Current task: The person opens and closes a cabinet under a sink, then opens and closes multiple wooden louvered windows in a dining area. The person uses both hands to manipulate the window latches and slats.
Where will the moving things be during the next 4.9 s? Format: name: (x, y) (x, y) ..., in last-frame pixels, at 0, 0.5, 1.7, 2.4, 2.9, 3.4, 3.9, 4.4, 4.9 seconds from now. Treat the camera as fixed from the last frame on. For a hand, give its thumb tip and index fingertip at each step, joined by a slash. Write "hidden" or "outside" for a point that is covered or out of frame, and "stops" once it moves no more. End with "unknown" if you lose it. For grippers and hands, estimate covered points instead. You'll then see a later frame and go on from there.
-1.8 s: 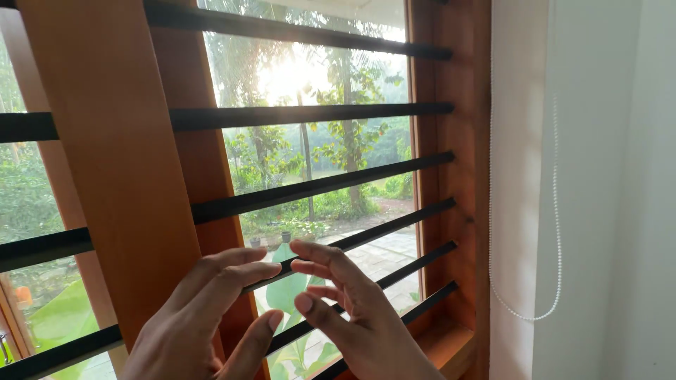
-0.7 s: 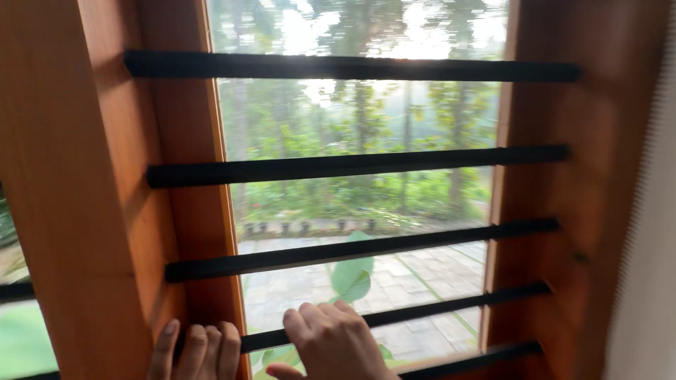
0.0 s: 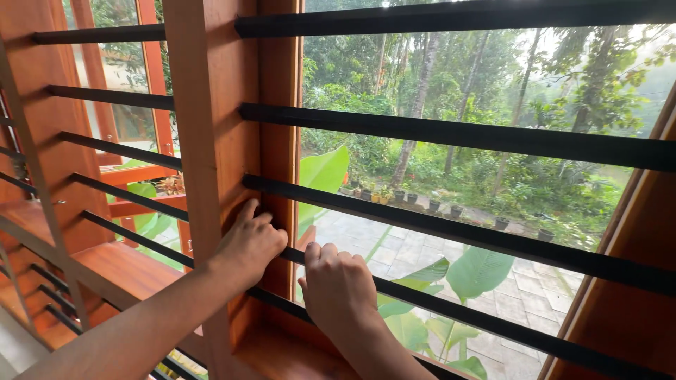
tall wood-framed glass window panel: (454, 174) (454, 174) (454, 174) (420, 198) (438, 192) (474, 158) (501, 147) (535, 187) (410, 266)
left hand: (258, 251)/(267, 250) (257, 250)/(260, 260) (274, 275)/(272, 240) (303, 296)/(296, 255) (356, 273)/(352, 233) (406, 285)/(407, 245) (429, 294)/(433, 252) (404, 304)/(411, 259) (364, 338)/(366, 284)
right hand: (301, 283)/(319, 247) (300, 289)/(318, 260) (289, 290)/(307, 248) (291, 263)/(329, 239) (353, 268)/(375, 242) (415, 288)/(432, 260) (448, 292)/(465, 269) (466, 296)/(488, 278) (388, 301)/(402, 268)

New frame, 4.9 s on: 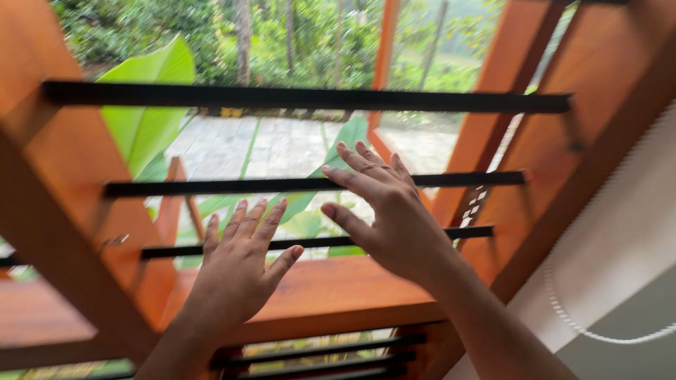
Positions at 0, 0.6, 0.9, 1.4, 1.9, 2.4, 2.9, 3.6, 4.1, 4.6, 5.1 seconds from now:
small wood-framed glass window panel: (312, 354) (312, 354) (312, 354) (312, 354) (312, 354) (312, 354) (285, 324) (285, 300) (283, 267) (298, 252) (317, 244)
left hand: (298, 250)/(280, 198) outside outside outside (197, 371)/(155, 374) outside (207, 346)/(188, 317) (212, 302)/(207, 275) (152, 317)/(146, 298) (202, 320)/(197, 275) (184, 322)/(172, 283)
right hand: (326, 209)/(326, 170) (259, 378)/outside (237, 378)/outside (233, 359)/(230, 362) (232, 351)/(231, 353) (234, 349)/(224, 347) (223, 351)/(227, 337) (229, 321)/(235, 290) (219, 288)/(237, 263) (239, 300)/(237, 265) (257, 307)/(268, 283)

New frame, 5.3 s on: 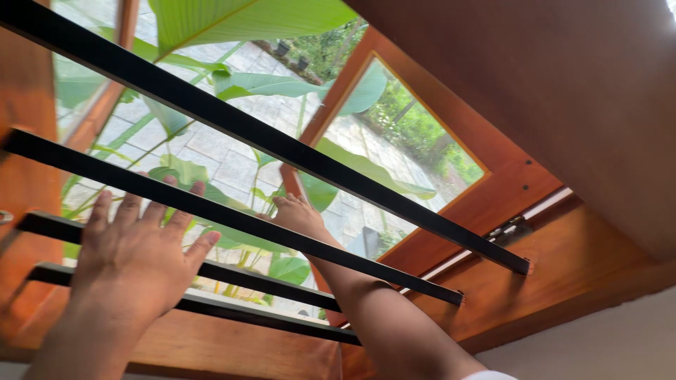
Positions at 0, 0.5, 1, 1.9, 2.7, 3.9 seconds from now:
small wood-framed glass window panel: (389, 169) (437, 229) (437, 229) hidden hidden hidden
left hand: (203, 240)/(188, 189) outside/(48, 339) unknown
right hand: (255, 218)/(276, 200) outside/(150, 326) unknown

